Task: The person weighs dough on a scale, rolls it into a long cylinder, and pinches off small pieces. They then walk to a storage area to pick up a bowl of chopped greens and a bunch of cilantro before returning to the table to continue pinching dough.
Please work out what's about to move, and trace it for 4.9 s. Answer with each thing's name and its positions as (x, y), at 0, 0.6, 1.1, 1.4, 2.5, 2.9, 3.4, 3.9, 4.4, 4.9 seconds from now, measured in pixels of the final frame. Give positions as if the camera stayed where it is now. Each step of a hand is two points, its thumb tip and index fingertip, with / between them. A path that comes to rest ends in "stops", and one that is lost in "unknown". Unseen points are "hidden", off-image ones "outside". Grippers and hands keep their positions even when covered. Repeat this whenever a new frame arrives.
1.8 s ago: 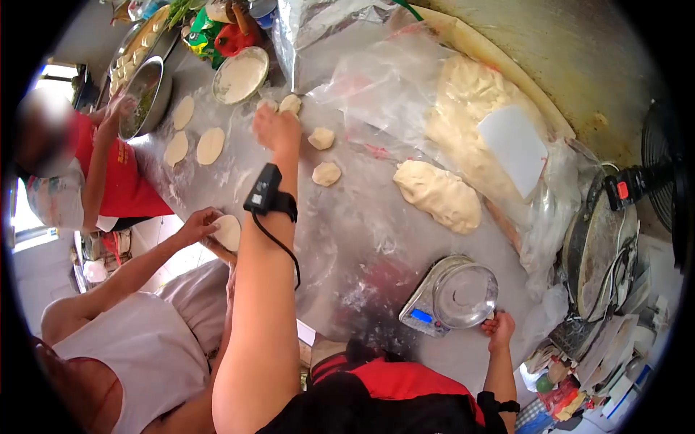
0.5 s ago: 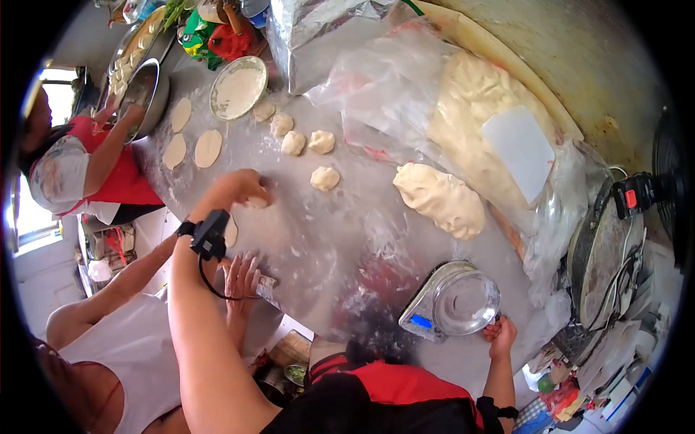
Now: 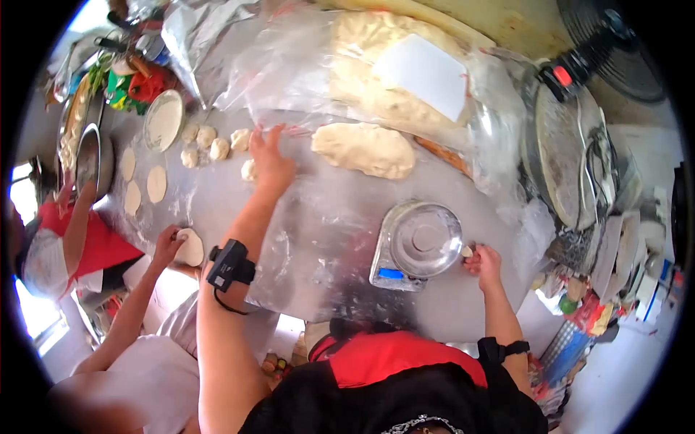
digital scale with steel pan: (416, 246) (416, 246) (413, 246) (412, 231) (402, 178) stops
long dough log: (364, 150) (344, 199) (335, 200) (320, 217) (427, 285) (414, 299) (407, 297) (429, 298) (422, 281) (419, 284)
left hand: (283, 156)/(283, 128) (351, 251)/(361, 230) (338, 222)/(335, 193) (398, 237)/(382, 212) (413, 306)/(429, 271) (404, 307)/(420, 292) (375, 307)/(386, 290) (405, 300)/(415, 276) (403, 279)/(395, 253) (355, 258)/(335, 235)
right hand: (479, 245)/(474, 253) (479, 252)/(477, 257) (425, 286)/(437, 269) (423, 269)/(433, 250) (447, 281)/(458, 260) (431, 310)/(438, 288) (439, 314)/(443, 301) (460, 307)/(468, 289) (447, 289)/(463, 268) (487, 283)/(501, 266)

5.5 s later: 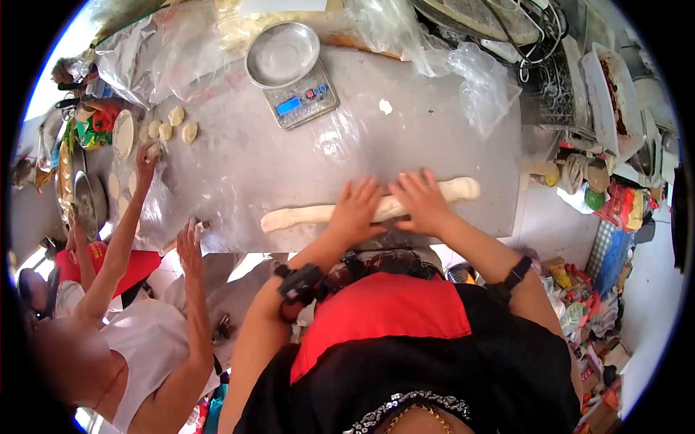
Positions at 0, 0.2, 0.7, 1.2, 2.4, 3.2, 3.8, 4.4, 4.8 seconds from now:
digital scale with steel pan: (291, 75) (291, 75) (291, 75) (291, 75) (292, 82) (297, 83) (294, 91) stops
long dough log: (380, 207) (383, 208) (375, 190) (374, 183) (362, 169) (362, 169) (362, 169) (368, 164) (377, 162)
left hand: (381, 223)/(380, 192) (380, 218)/(383, 198) (335, 217)/(327, 199) (275, 223)/(269, 209) (277, 96)/(276, 92) (271, 86)/(277, 91) (233, 141)/(248, 134) (275, 181)/(271, 175) (278, 173)/(271, 165)
right hand: (402, 219)/(398, 185) (399, 215)/(397, 200) (453, 196)/(453, 182) (486, 190)/(483, 172) (327, 126)/(338, 115) (339, 129)/(340, 103) (332, 155)/(331, 126) (289, 197)/(284, 183) (298, 215)/(293, 205)

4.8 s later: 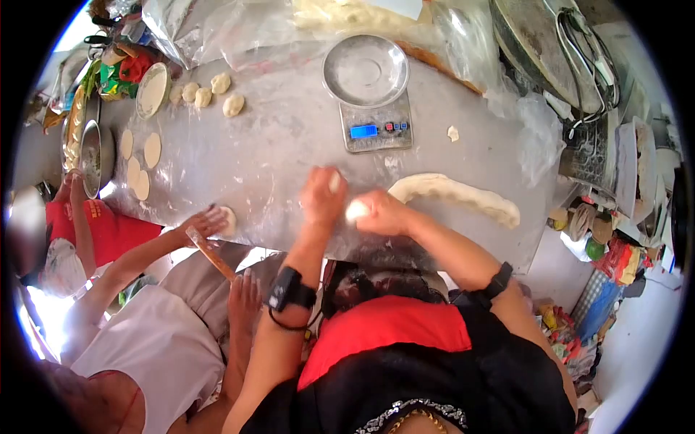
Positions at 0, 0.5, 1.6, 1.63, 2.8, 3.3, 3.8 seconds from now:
long dough log: (432, 186) (434, 192) (457, 200) (458, 199) (468, 209) (460, 213) (471, 212)
small dough piece: (336, 181) (361, 64) stops
small dough piece: hidden hidden (385, 208) (386, 206) (297, 153) stops
small dough piece: hidden hidden hidden hidden (417, 216) (318, 169) (323, 175)
left hand: (338, 176)/(332, 165) (344, 112)/(340, 97) (388, 205)/(373, 188) (394, 207)/(382, 192) (424, 214)/(421, 206) (361, 188)/(349, 174) (420, 208)/(417, 201)
right hand: (356, 226)/(350, 214) (373, 218)/(374, 205) (381, 221)/(384, 207) (382, 220)/(385, 205) (411, 231)/(410, 220) (416, 229)/(418, 208) (423, 243)/(418, 232)

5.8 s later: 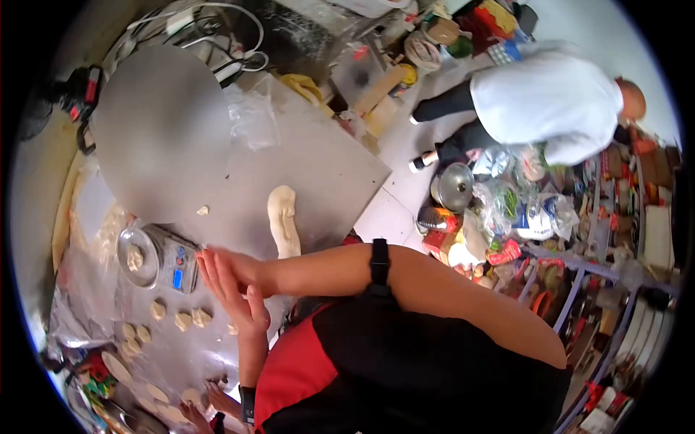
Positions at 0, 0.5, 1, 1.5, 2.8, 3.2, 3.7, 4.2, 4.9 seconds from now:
small dough scrap: (203, 210) (203, 210) (203, 210) (203, 210) (182, 262) (182, 273) (202, 254) (212, 257) (212, 245)
small dough piece: (135, 257) (135, 257) (135, 257) (135, 257) (172, 264) (156, 273) (131, 271) stops
left hand: (234, 284)/(199, 260) (214, 293)/(191, 263) (209, 317)/(200, 310) (142, 294)/(135, 291) (166, 277)/(159, 259) (143, 277)/(140, 265) (122, 290)/(124, 285) (132, 307)/(132, 301) (135, 279)/(120, 269)
right hand: (211, 270)/(199, 268) (219, 283)/(210, 281) (219, 267)/(217, 259) (181, 253)/(180, 238) (175, 272)/(177, 270) (173, 279)/(173, 281) (186, 255)/(186, 255) (188, 258)/(190, 261) (190, 242)/(193, 245)

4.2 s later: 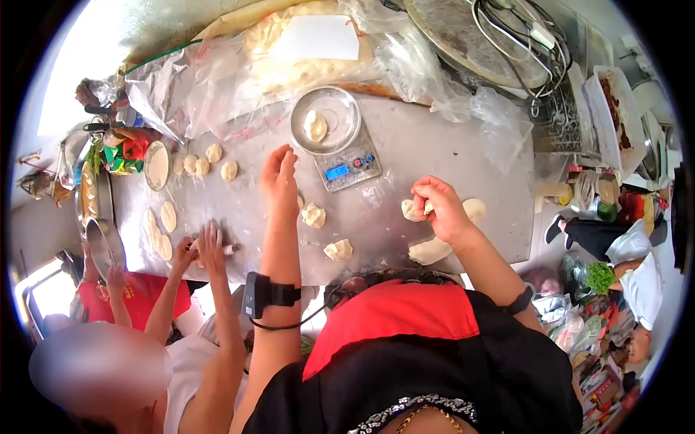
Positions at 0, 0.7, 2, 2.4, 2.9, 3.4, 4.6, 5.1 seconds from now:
steel bowl of chopped greens: hidden hidden (648, 156) (648, 156) (648, 156) (648, 156) (653, 167) (653, 228)
small dough piece: (316, 126) (318, 126) (331, 127) (331, 127) (331, 127) (331, 127) hidden hidden
left hand: (290, 153)/(290, 147) (314, 135)/(310, 112) (312, 143)/(307, 128) (324, 177)/(319, 163) (402, 189)/(397, 173) (474, 269)/(475, 257) (563, 201)/(555, 189) (576, 213)/(568, 202)
right hand: (420, 189)/(418, 192) (422, 177)/(420, 180) (438, 193)/(435, 184) (521, 206)/(518, 199) (579, 249)/(578, 244) (635, 242)/(634, 240) (649, 179)/(647, 178) (637, 245)/(636, 243)

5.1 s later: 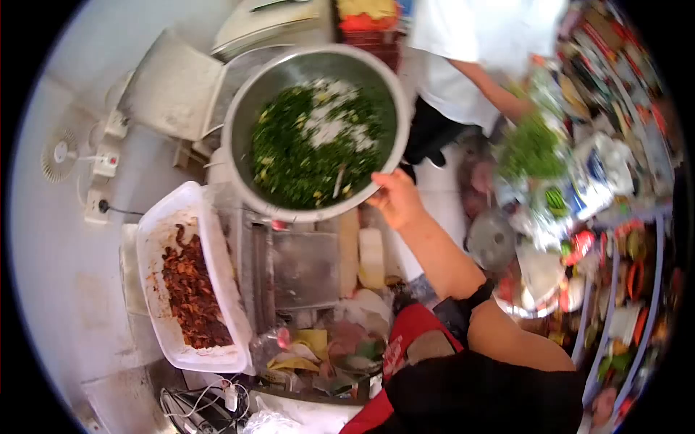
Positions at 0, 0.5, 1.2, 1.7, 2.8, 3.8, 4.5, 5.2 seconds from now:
steel bowl of chopped greens: (316, 132) (435, 405) (548, 408) (573, 408) hidden hidden hidden hidden
left hand: (328, 364)/(320, 357) outside/(362, 422) (495, 424)/(495, 413) (512, 423)/(513, 415) outside outside/(415, 429) (446, 416)/(444, 412) (515, 373)/(510, 369)
right hand: (376, 174)/(374, 167) (477, 401)/(475, 391) outside/(537, 429) outside (499, 420)/(499, 418) (497, 411)/(497, 408) (516, 397)/(516, 395) (548, 364)/(547, 363)

